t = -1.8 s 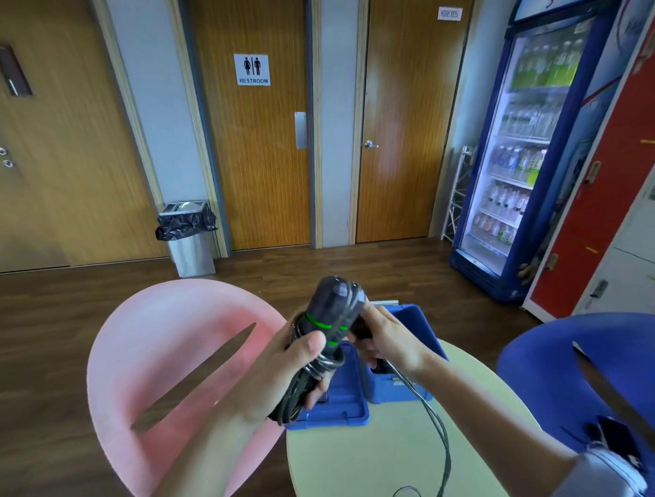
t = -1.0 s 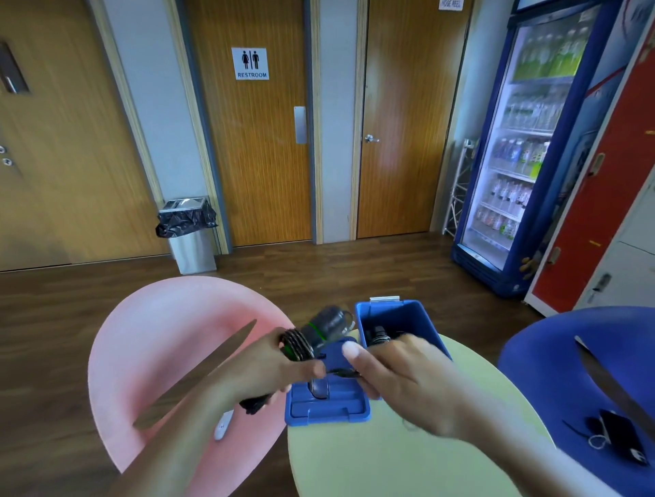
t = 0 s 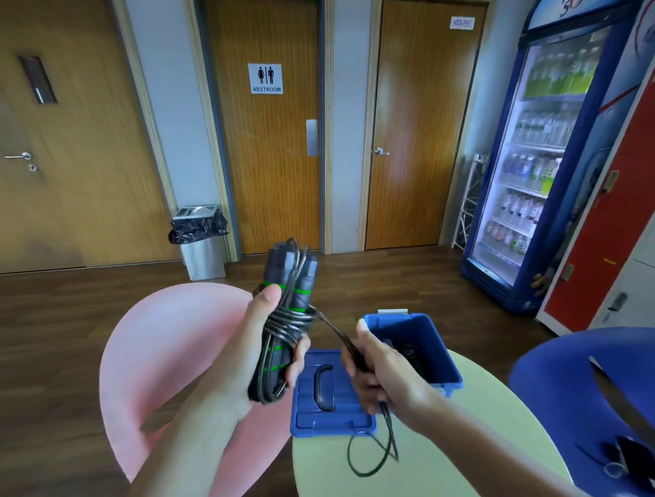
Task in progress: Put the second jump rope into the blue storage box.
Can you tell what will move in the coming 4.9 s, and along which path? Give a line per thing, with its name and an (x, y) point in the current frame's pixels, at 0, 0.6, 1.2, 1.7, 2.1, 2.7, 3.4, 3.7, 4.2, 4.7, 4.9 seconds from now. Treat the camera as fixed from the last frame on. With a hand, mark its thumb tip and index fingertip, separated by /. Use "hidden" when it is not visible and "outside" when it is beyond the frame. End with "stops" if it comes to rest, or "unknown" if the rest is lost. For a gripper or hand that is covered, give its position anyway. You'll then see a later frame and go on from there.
black jump rope with green-striped handles: (285, 323) (323, 357) (320, 375) (296, 360) (305, 353) (320, 339) (320, 339) (318, 339) (320, 342) (329, 342) (328, 346)
left hand: (305, 282)/(323, 311) (373, 386)/(347, 345) (330, 378)/(338, 371) (292, 327)/(325, 361) (316, 332)/(316, 351) (362, 365)/(314, 332) (362, 363)/(316, 335) (361, 365)/(315, 333) (367, 375)/(318, 330) (375, 382)/(324, 327) (373, 390)/(323, 331)
right hand: (350, 319)/(350, 376) (313, 317)/(366, 357) (301, 299)/(326, 335) (333, 354)/(342, 387) (370, 372)/(370, 363) (367, 313)/(372, 333) (362, 327)/(390, 311) (356, 323)/(375, 298) (335, 326)/(345, 303) (344, 327)/(353, 318) (344, 326)/(354, 323)

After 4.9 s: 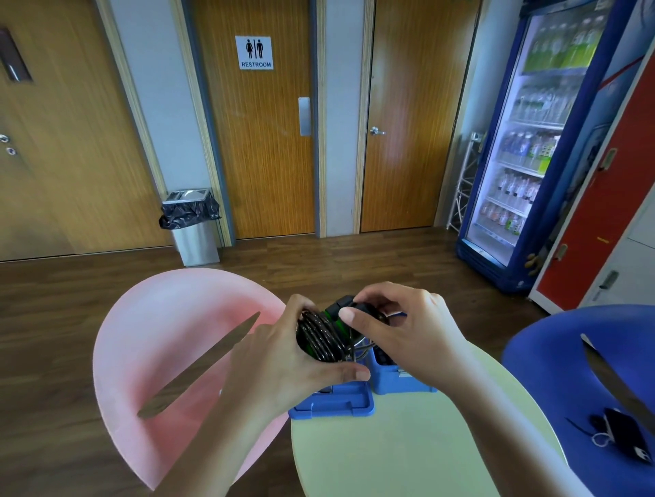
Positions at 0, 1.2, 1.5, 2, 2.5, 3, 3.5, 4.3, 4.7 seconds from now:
black jump rope with green-striped handles: (325, 332) (333, 349) (355, 349) (380, 333) (387, 328) (390, 322) (390, 331) (393, 339) (381, 338)
left hand: (374, 377)/(320, 316) (369, 397)/(326, 317) (387, 400)/(351, 297) (383, 318)/(356, 310) (400, 363)/(360, 286) (397, 365)/(344, 278) (397, 371)/(345, 289) (393, 371)/(347, 298) (338, 298)/(348, 318)
right hand: (343, 311)/(352, 307) (371, 279)/(374, 287) (355, 298)/(378, 332) (402, 288)/(413, 319) (414, 284)/(426, 317) (427, 281)/(439, 316) (427, 295)/(437, 329) (386, 325)/(428, 327) (379, 328)/(417, 326)

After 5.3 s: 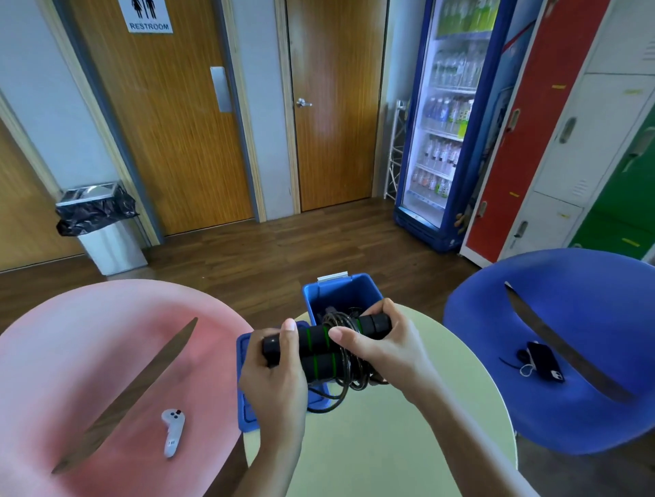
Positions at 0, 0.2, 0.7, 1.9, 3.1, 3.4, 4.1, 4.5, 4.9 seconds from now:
black jump rope with green-striped handles: (330, 350) (359, 339) (382, 320) (361, 318) (360, 333) (362, 334) (364, 329) (365, 322) (365, 322)
left hand: (285, 321)/(293, 343) (327, 317)/(335, 334) (380, 285)/(389, 297) (352, 300)/(355, 301) (353, 320)/(354, 306) (359, 324)/(353, 311) (362, 323)/(351, 308) (347, 317)/(345, 309) (256, 373)/(247, 370)
right hand: (331, 338)/(363, 328) (360, 320)/(388, 309) (386, 302)/(388, 282) (362, 293)/(367, 295) (366, 314)/(363, 304) (371, 323)/(362, 309) (372, 321)/(368, 306) (374, 313)/(371, 301) (325, 365)/(321, 361)

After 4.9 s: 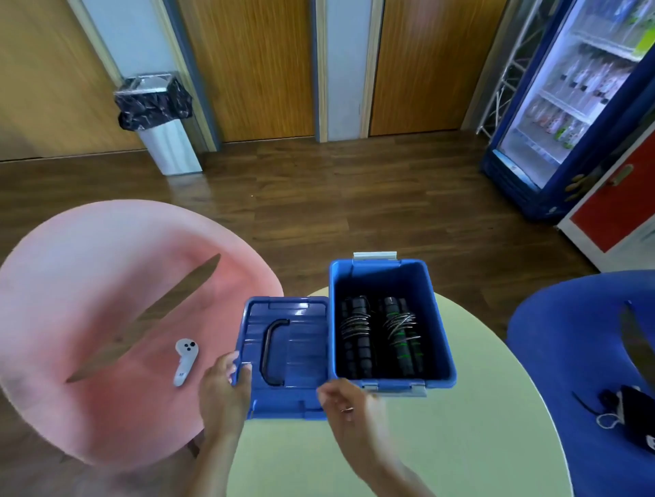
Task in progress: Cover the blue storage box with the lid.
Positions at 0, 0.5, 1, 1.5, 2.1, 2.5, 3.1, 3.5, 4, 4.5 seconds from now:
blue box lid with black handle: (286, 355) (284, 356) (239, 349) (328, 305) (385, 319) (385, 321) (385, 324) (385, 319) stops
left hand: (246, 365)/(239, 355) (231, 402)/(228, 387) (173, 408)/(178, 385) (262, 368)/(265, 345) (331, 366)/(327, 346) (331, 320)/(315, 312) (364, 258)/(360, 248) (362, 265)/(365, 252) (367, 266)/(370, 258) (380, 276)/(373, 257)
right hand: (325, 398)/(317, 401) (311, 406)/(333, 397) (287, 398)/(292, 387) (392, 355)/(397, 351) (453, 365)/(453, 360) (442, 314)/(453, 311) (383, 260)/(381, 253) (388, 265)/(384, 255) (384, 264)/(386, 257) (391, 292)/(393, 262)

